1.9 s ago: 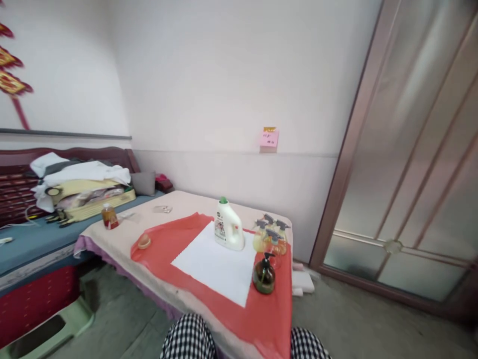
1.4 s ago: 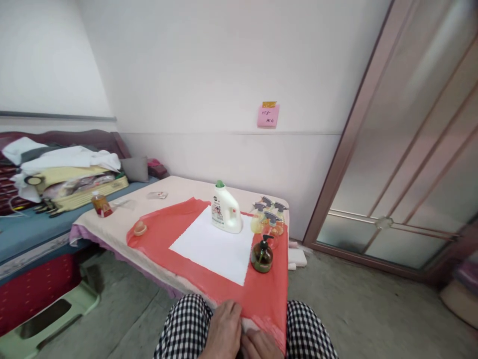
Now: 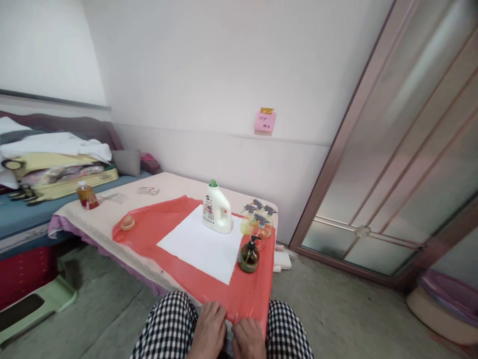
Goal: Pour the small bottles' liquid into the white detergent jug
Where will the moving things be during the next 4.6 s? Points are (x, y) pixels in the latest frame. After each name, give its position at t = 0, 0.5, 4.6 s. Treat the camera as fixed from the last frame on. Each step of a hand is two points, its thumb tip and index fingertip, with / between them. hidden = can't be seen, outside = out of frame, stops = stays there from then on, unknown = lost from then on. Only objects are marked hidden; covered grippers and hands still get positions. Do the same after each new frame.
left hand: (218, 318)/(226, 321) (216, 318)/(225, 320) (212, 291)/(199, 267)
right hand: (237, 332)/(234, 337) (236, 325)/(228, 324) unknown

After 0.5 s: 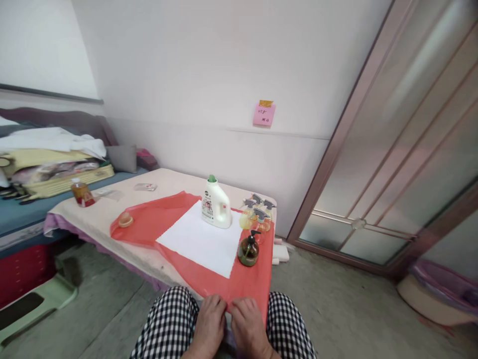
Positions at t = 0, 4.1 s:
left hand: (218, 311)/(227, 313) (213, 285)/(199, 262)

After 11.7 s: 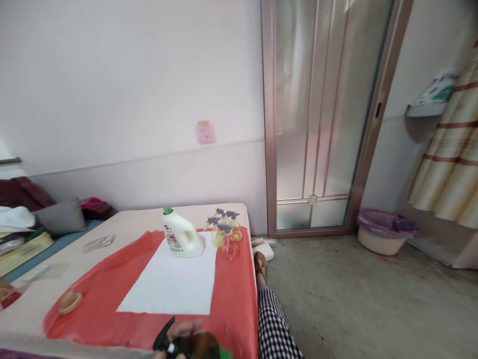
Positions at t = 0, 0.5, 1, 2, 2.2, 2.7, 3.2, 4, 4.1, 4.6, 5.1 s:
green pump bottle: (203, 348) (204, 287) (192, 251) (175, 204) (172, 202) (165, 200) (162, 200) (187, 234) (189, 247) (175, 253) (172, 265)
black pump head with tube: hidden hidden (152, 256) (154, 255) (152, 255) (152, 255) (151, 256) (137, 263) (136, 264) (153, 257) (152, 255)
right hand: (245, 247)/(237, 246) (231, 241)/(223, 243) unknown

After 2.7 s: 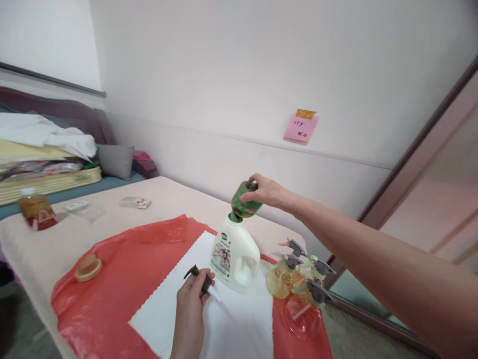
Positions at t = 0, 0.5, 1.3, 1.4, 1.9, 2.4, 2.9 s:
green pump bottle: (246, 199) (242, 198) (274, 283) (268, 306) (242, 304) (230, 319) (227, 326)
black pump head with tube: (200, 276) (198, 277) (178, 278) (176, 278) (202, 280) stops
left hand: (206, 267)/(208, 269) (204, 268)/(206, 269) (179, 268)/(183, 269) (176, 268)/(181, 270) (201, 269)/(207, 270) (208, 270)/(213, 275) (206, 269)/(211, 274)
right hand: (241, 197)/(248, 183) (236, 198)/(240, 180) (289, 285)/(291, 264) (288, 310)/(286, 286) (254, 317)/(265, 288) (250, 307)/(230, 312) (250, 312)/(224, 317)

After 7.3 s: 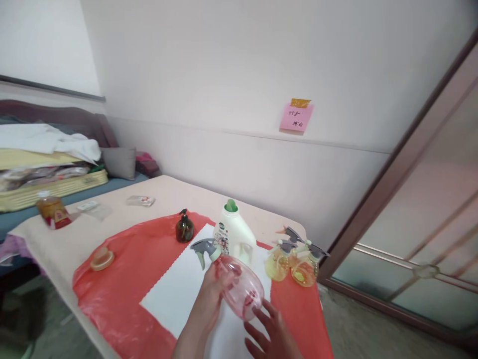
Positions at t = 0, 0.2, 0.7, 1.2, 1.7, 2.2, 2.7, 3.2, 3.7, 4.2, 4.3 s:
clear pink spray bottle: (240, 286) (249, 299) (243, 300) (242, 301) (243, 297) (244, 296) (267, 252) (256, 209) (238, 188) stops
grey trigger spray head with tube: (205, 249) (219, 252) (212, 255) (209, 257) (209, 257) (194, 258) (169, 261) (170, 261) (172, 261) stops
left hand: (234, 272)/(234, 263) (242, 278)/(242, 270) (222, 253)/(231, 265) (222, 255)/(227, 264) (222, 253)/(226, 262) (204, 249)/(209, 257) (175, 249)/(183, 256) (180, 249)/(186, 256) stops
right hand: (266, 313)/(257, 306) (265, 295)/(245, 297) (250, 310)/(256, 288) (259, 288)/(235, 289) (260, 309)/(252, 284) (246, 320)/(256, 290) (277, 257)/(279, 244) (258, 208)/(265, 194) (234, 184)/(243, 170) (228, 183)/(236, 170) (232, 185)/(241, 169)

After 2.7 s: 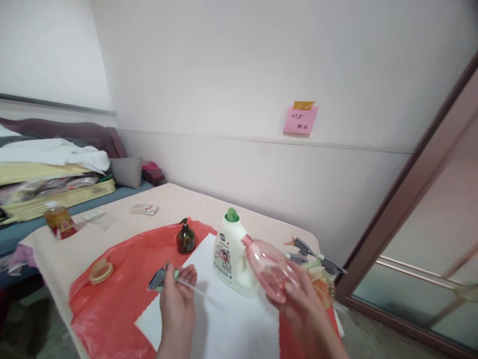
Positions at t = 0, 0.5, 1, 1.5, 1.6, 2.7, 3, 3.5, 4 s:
clear pink spray bottle: (272, 269) (257, 219) (237, 196) (234, 196) (235, 197) (247, 321) (250, 319) (243, 324) (240, 317)
grey trigger spray head with tube: (164, 277) (159, 277) (160, 277) (162, 276) (162, 276) (180, 278) (213, 278) (211, 280) (207, 278)
left hand: (171, 263)/(179, 271) (177, 263)/(182, 271) (179, 264)/(184, 270) (180, 264)/(185, 271) (181, 264)/(186, 270) (182, 265)/(193, 272) (215, 273)/(223, 281) (216, 276)/(218, 286) (213, 275)/(216, 284)
right hand: (283, 277)/(285, 260) (260, 219)/(268, 203) (233, 193)/(244, 177) (226, 191)/(236, 177) (231, 193)/(241, 177) (263, 352)/(268, 304) (253, 358)/(264, 309) (260, 331)/(259, 308) outside/(253, 305)

